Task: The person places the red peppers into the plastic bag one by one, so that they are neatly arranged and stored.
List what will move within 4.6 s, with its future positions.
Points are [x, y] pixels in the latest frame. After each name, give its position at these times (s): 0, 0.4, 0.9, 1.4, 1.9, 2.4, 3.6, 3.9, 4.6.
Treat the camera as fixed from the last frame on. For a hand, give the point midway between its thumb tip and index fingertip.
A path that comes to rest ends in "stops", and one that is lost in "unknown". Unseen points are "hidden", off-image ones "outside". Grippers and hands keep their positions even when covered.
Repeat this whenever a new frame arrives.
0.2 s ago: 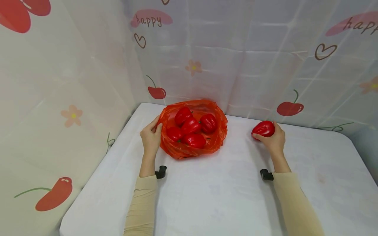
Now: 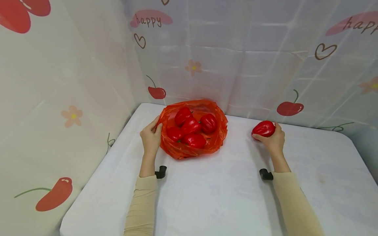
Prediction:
red bell pepper: [263, 130] [264, 130] [265, 128] [253, 118] [222, 111] [189, 116] [178, 119] [175, 119] [175, 119]
right hand: [268, 129] [269, 129] [270, 127] [256, 117] [225, 112] [195, 115] [181, 120] [183, 120] [195, 118]

